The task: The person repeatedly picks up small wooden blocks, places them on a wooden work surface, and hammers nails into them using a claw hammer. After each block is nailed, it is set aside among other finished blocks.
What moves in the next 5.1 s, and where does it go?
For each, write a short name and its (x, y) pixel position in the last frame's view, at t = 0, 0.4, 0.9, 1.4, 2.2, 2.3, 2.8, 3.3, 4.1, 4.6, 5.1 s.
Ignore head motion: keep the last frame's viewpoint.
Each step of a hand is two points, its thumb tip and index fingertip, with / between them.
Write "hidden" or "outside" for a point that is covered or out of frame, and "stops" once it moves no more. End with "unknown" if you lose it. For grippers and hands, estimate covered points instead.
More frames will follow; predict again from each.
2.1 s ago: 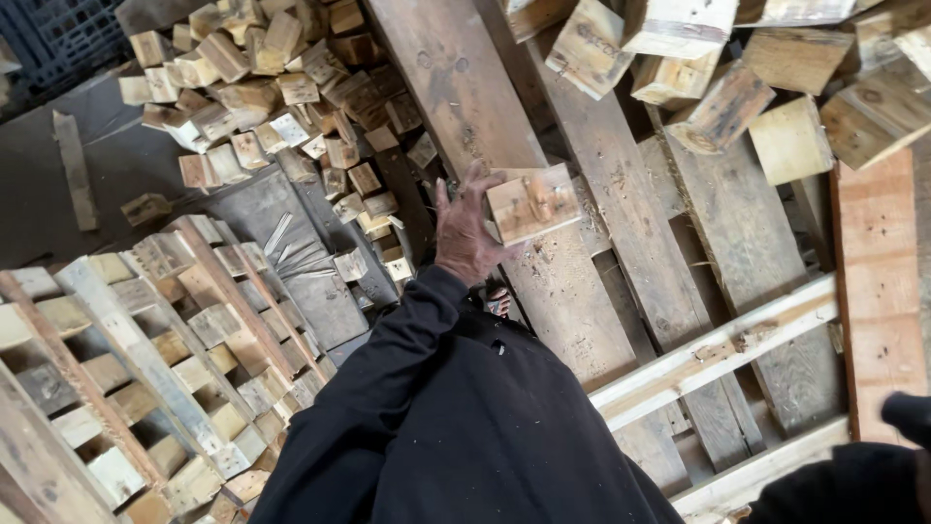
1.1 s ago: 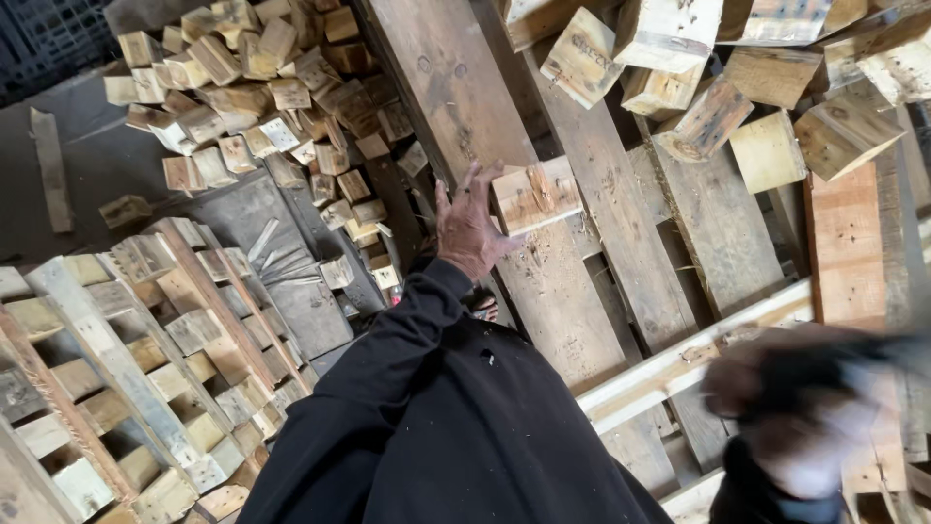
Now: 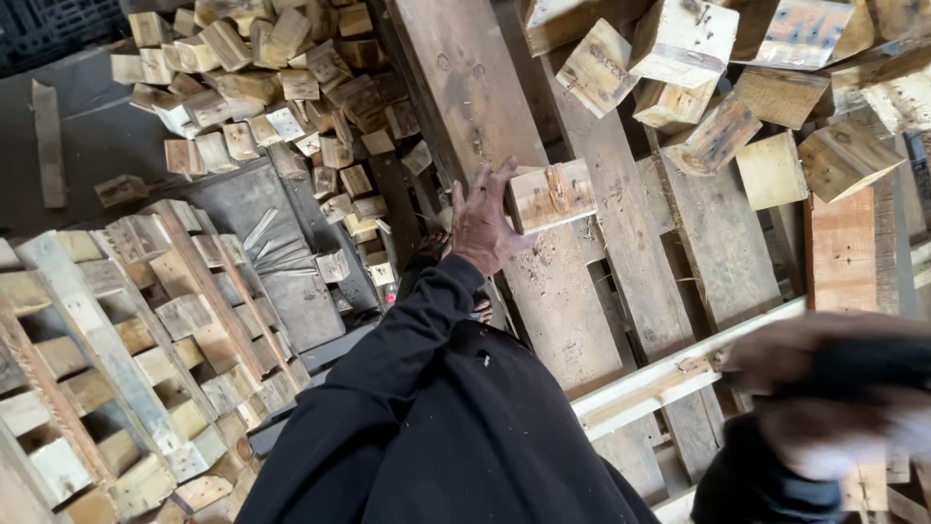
claw hammer: (866, 364) (622, 233) (605, 261) (594, 270) (585, 283) (576, 281) (570, 347) (781, 515) (560, 354) (565, 340) (578, 343)
pale wooden block with orange grain: (551, 196) (559, 191) (558, 189) (555, 190) (548, 191) (546, 190) (523, 202) (556, 278) stops
left hand: (542, 237)/(511, 158) (548, 238)/(518, 158) (546, 235)/(515, 157) (545, 234)/(512, 154) (545, 235)/(506, 162) (544, 227)/(510, 159) (523, 256)/(495, 184) (531, 295)/(561, 251) (528, 302)/(557, 248) (528, 303)/(551, 243) (543, 304)/(566, 241)
right hand: (840, 379)/(775, 379) (647, 315)/(630, 320) (618, 314)/(612, 329) (615, 318)/(608, 330) (584, 336)/(566, 345) (575, 337)/(556, 349) (561, 387)/(555, 401) (693, 494)/(679, 459) (555, 414)/(544, 424) (559, 392)/(546, 404) (568, 390)/(556, 398)

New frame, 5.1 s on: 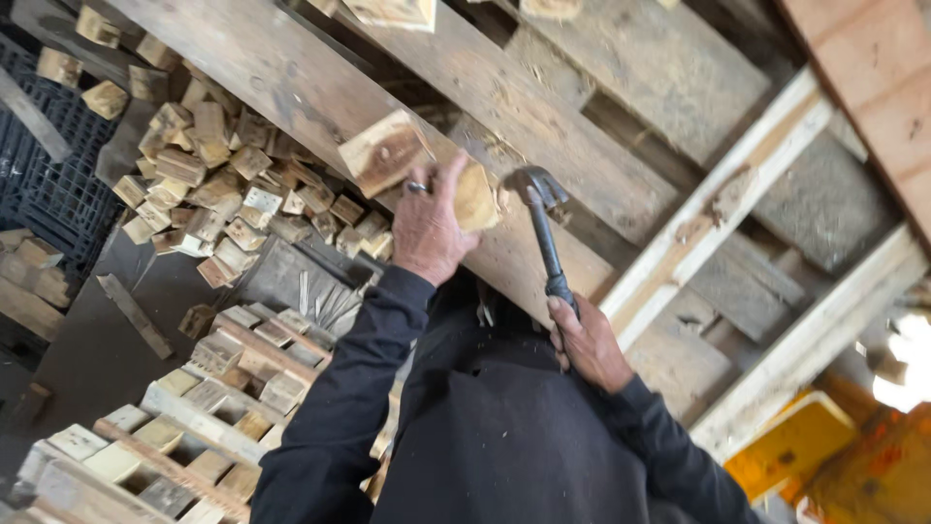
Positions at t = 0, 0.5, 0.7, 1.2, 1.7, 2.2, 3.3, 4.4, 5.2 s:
claw hammer: (548, 247) (603, 174) (800, 241) outside (496, 122) (513, 216) (544, 232) (556, 171) (635, 157)
pale wooden block with orange grain: (470, 196) (375, 135) (387, 127) (396, 122) (397, 126) (367, 133) hidden hidden hidden
cracked pale wooden block: hidden hidden hidden hidden hidden hidden outside (394, 84) (433, 102)
left hand: (482, 233)/(458, 160) (407, 173)/(336, 123) (416, 170)/(345, 122) (426, 166)/(351, 115) (426, 171)/(360, 124) (376, 173)/(335, 130) outside (407, 139)/(359, 65) (451, 154)/(382, 91)
right hand: (556, 300)/(556, 312) (618, 268)/(603, 266) (799, 218)/(735, 193) (591, 191)/(582, 166) (527, 216)/(536, 233) (529, 273)/(529, 283) (530, 266)/(537, 272) (544, 217)/(546, 238) (583, 232)/(592, 229)

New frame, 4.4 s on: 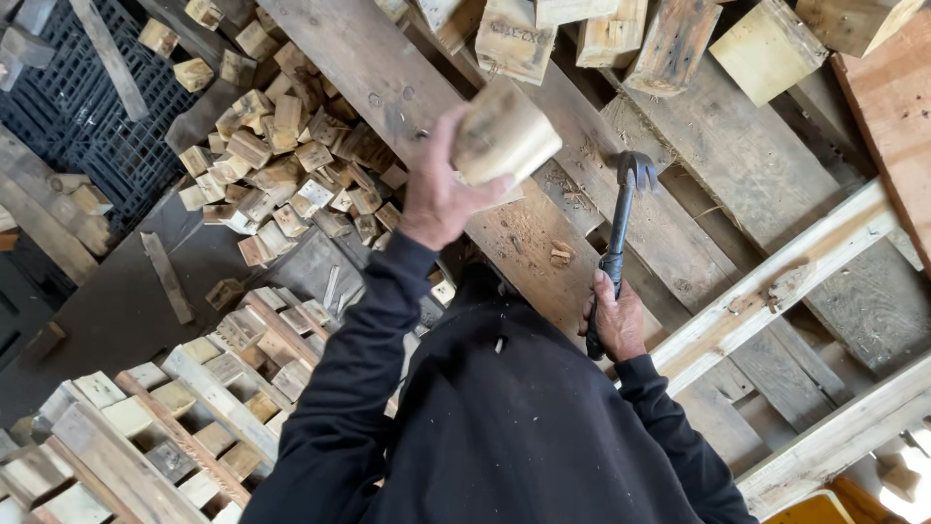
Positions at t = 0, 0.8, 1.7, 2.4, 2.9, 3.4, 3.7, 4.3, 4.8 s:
claw hammer: (618, 233) (718, 244) (740, 238) (617, 271) (616, 274) (548, 247) (745, 273) (663, 232) (591, 237)
cracked pale wooden block: (505, 137) (526, 154) (472, 114) (485, 168) (493, 177) (482, 179) (489, 179) stops
left hand: (507, 186)/(476, 114) (530, 202)/(483, 136) (469, 165)/(453, 125) (473, 223)/(420, 137) (487, 217)/(472, 146) (481, 222)/(467, 135) (484, 221)/(469, 142) (492, 229)/(454, 164) (507, 230)/(460, 168)
right hand: (600, 273)/(596, 292) (657, 301)/(660, 298) (678, 324)/(661, 323) (615, 312)/(610, 337) (612, 323)/(607, 335) (558, 292)/(575, 291) (626, 322)/(619, 304) (638, 311)/(624, 318) (646, 301)/(633, 328)

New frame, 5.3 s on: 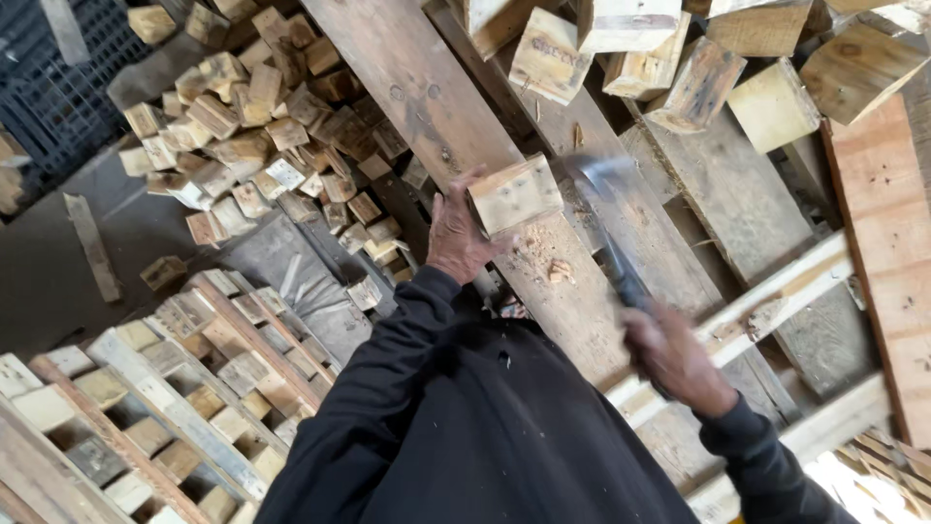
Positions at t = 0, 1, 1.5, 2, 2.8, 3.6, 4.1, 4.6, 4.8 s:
claw hammer: (614, 247) (803, 335) (592, 254) (627, 276) (630, 268) (649, 264) (841, 396) (732, 253) (899, 442)
cracked pale wooden block: (515, 195) (519, 193) (506, 190) outside hidden hidden hidden hidden hidden
wooden block with red stripe: hidden hidden outside outside outside (530, 184) (523, 190) (542, 191) (530, 203)
left hand: (519, 246)/(482, 176) (522, 240)/(478, 170) (516, 231)/(480, 178) outside outside (537, 218)/(485, 152) (530, 230)/(482, 175) (545, 235)/(497, 181) (536, 245)/(489, 191)
right hand: (667, 310)/(650, 331) (710, 332)/(686, 325) (597, 318)/(588, 328) (610, 304)/(596, 323) (608, 299)/(594, 312) (623, 310)/(609, 322) (825, 436)/(755, 359) (713, 343)/(680, 345) (895, 476)/(823, 399)

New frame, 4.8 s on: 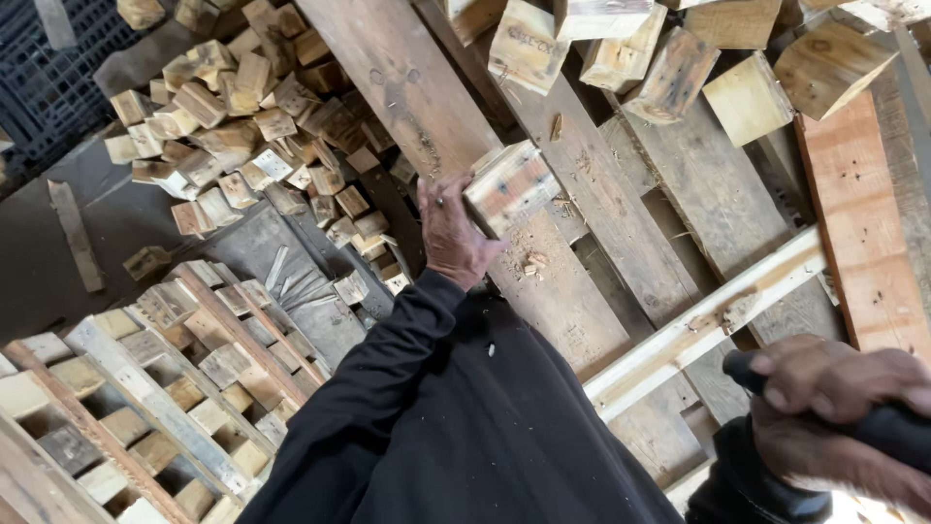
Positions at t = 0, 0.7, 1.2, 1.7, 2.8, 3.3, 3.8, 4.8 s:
claw hammer: (858, 415) (705, 261) (757, 300) (833, 368) (802, 328) (838, 379) (821, 295) (664, 291)
wooden block with red stripe: (511, 188) (508, 187) (504, 180) (503, 171) (523, 140) (524, 153) (521, 148) (553, 229)
left hand: (517, 232)/(469, 175) (516, 229)/(465, 175) (516, 224)/(464, 169) (515, 215)/(464, 162) (536, 187)/(488, 136) (536, 192)/(485, 138) (536, 184)/(478, 134) (549, 259)/(511, 200)
right hand: (854, 447)/(789, 376) (657, 316)/(639, 323) (660, 301)/(638, 304) (740, 338)/(689, 318) (678, 330)/(675, 314) (704, 354)/(668, 328) (711, 353)/(681, 319) (647, 344)/(660, 340)

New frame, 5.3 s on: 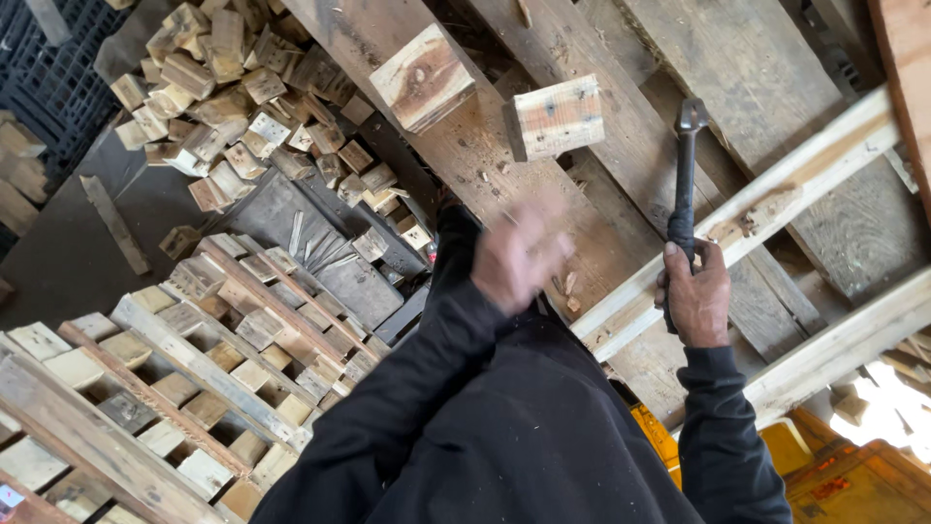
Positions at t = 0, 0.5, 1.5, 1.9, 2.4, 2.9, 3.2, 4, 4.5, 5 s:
claw hammer: (684, 189) (619, 229) (757, 276) (739, 222) (564, 218) (654, 214) (607, 216) (867, 350) (777, 201) (700, 212)
wooden block with red stripe: (557, 118) (502, 112) (513, 113) (520, 127) (513, 127) (524, 150) (492, 131) (496, 146) (504, 149) (510, 149)
left hand: (568, 254)/(562, 213) (524, 161)/(466, 107) (524, 165)/(469, 110) (527, 172)/(480, 119) (521, 170)/(471, 115) (467, 127)/(513, 167) (448, 155)/(450, 173) (490, 178)/(477, 116) stops
right hand: (668, 246)/(680, 245) (609, 313)/(616, 292) (636, 286)/(635, 261) (644, 309)/(631, 285) (582, 276)/(592, 282) (632, 289)/(622, 283) (604, 285)/(596, 289) (733, 372)/(715, 332) (705, 316)/(691, 294) (669, 315)/(679, 297)

